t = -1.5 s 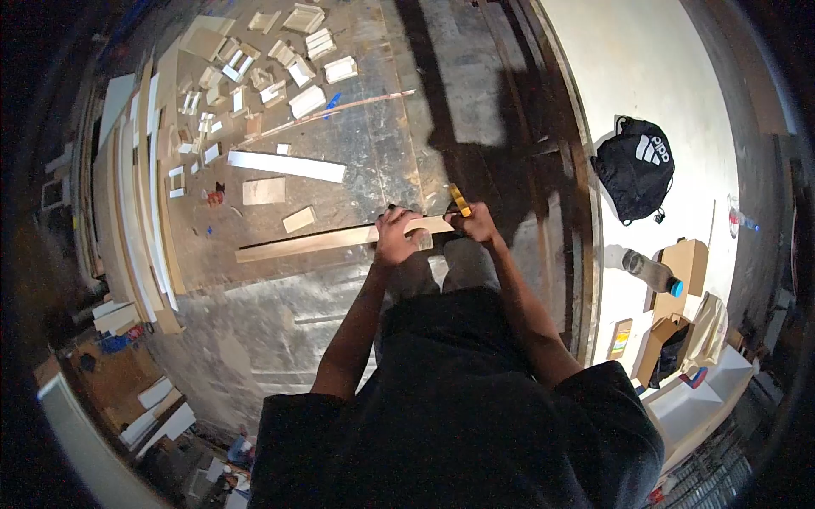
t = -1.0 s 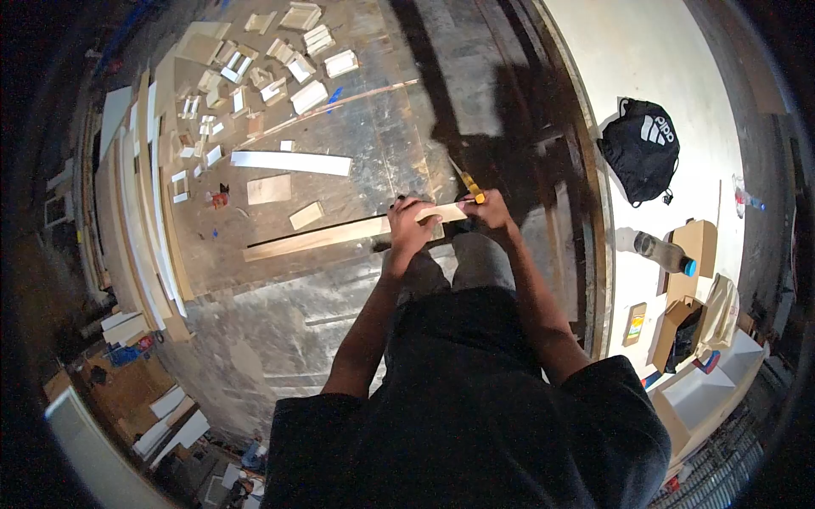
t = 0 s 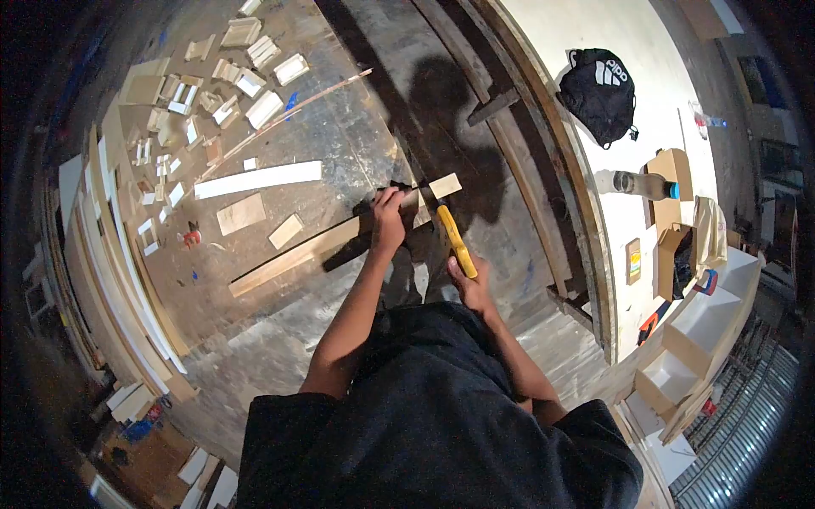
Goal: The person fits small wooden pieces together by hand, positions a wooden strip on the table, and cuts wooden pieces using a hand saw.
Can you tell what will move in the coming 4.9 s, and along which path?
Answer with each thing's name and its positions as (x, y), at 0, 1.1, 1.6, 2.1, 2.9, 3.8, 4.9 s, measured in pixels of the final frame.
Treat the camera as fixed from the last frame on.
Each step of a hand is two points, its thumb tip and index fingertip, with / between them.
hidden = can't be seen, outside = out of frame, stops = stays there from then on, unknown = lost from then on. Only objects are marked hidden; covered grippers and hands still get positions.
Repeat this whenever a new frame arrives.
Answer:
yellow-handled hand saw: (444, 216) (440, 214) (438, 207) (438, 204) (431, 197) (428, 182) (424, 202)
left hand: (415, 205)/(408, 191) (405, 205)/(403, 194) (409, 203)/(403, 194) (413, 204)/(406, 193) (402, 170)/(394, 169) (398, 167)/(394, 170) (393, 167)/(389, 170)
right hand: (449, 258)/(452, 268) (444, 258)/(454, 266) (444, 253)/(454, 262) (443, 249)/(453, 259) (434, 244)/(440, 251) (433, 223)/(436, 230) (423, 251)/(432, 255)

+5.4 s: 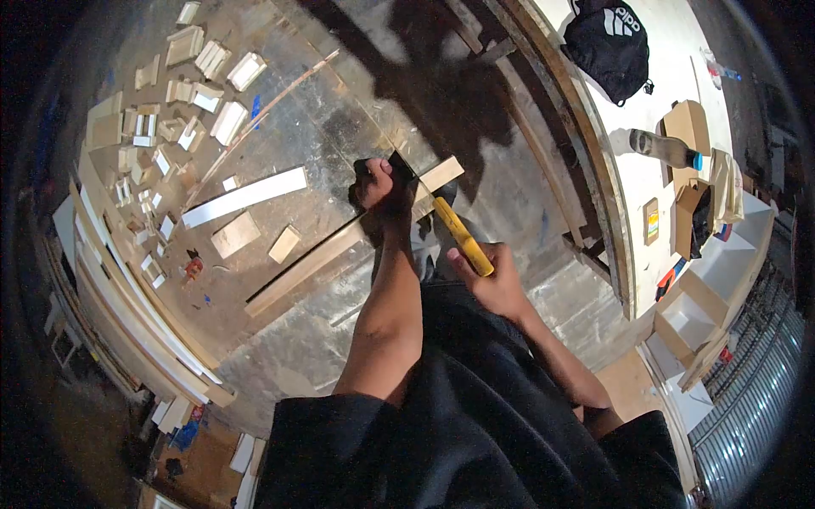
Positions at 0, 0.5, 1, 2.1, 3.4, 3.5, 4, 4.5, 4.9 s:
yellow-handled hand saw: (442, 206) (437, 218) (425, 204) (432, 203) (459, 237) (458, 239) (465, 239) (447, 220) (446, 219)
left hand: (386, 163)/(382, 165) (383, 163)/(379, 168) (381, 163)/(377, 169) (381, 163)/(377, 168) (382, 166)/(378, 167) (381, 167)/(377, 167) (382, 167)/(377, 168) (396, 170)/(385, 169) (400, 198)/(394, 177)
right hand: (448, 249)/(464, 269) (447, 271)/(456, 274) (438, 252)/(448, 256) (449, 260)/(456, 263) (471, 298)/(481, 300) (470, 299)/(479, 296) (481, 296)/(486, 299) (459, 275)/(470, 281) (459, 273)/(469, 278)

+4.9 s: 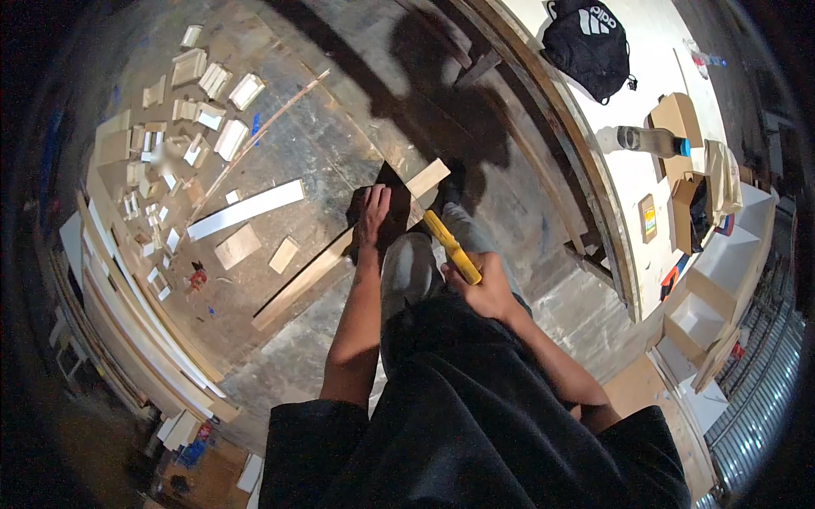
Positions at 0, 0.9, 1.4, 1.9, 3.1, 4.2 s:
yellow-handled hand saw: (430, 218) (428, 216) (429, 214) (439, 228) (446, 232) (437, 216)
left hand: (392, 206)/(386, 187) (384, 200)/(388, 184) (377, 170)/(374, 164) (379, 172)/(371, 160) (375, 175)/(373, 165) (380, 175)/(376, 167)
right hand: (445, 268)/(456, 274) (440, 268)/(451, 271) (442, 268)/(456, 273) (449, 273)/(456, 278) (462, 285)/(470, 285) (460, 266)/(465, 266)

